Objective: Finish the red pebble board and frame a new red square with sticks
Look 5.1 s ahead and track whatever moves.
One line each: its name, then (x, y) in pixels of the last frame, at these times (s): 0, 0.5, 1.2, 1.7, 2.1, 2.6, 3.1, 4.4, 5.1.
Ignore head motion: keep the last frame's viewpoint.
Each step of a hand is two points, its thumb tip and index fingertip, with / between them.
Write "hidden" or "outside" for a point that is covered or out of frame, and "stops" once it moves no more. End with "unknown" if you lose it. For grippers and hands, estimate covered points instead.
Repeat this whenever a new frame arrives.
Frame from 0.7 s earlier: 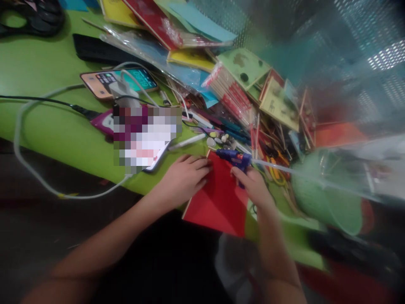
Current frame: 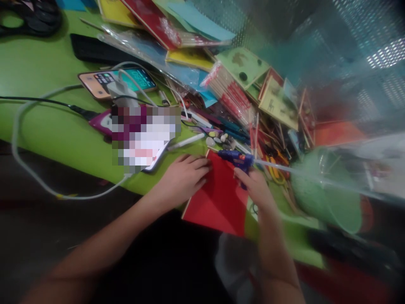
blue hot glue gun: (239, 160) (241, 160) (244, 162) (244, 162) (241, 161) (238, 160) (245, 163) (246, 164) (251, 166)
right hand: (235, 168)/(235, 176) (236, 169)/(236, 176) (240, 169)/(237, 175) (239, 170)/(237, 177) (236, 169)/(235, 174) (234, 168)/(231, 171) (241, 172)/(241, 180) (242, 171)/(240, 176) (246, 173)/(243, 176)

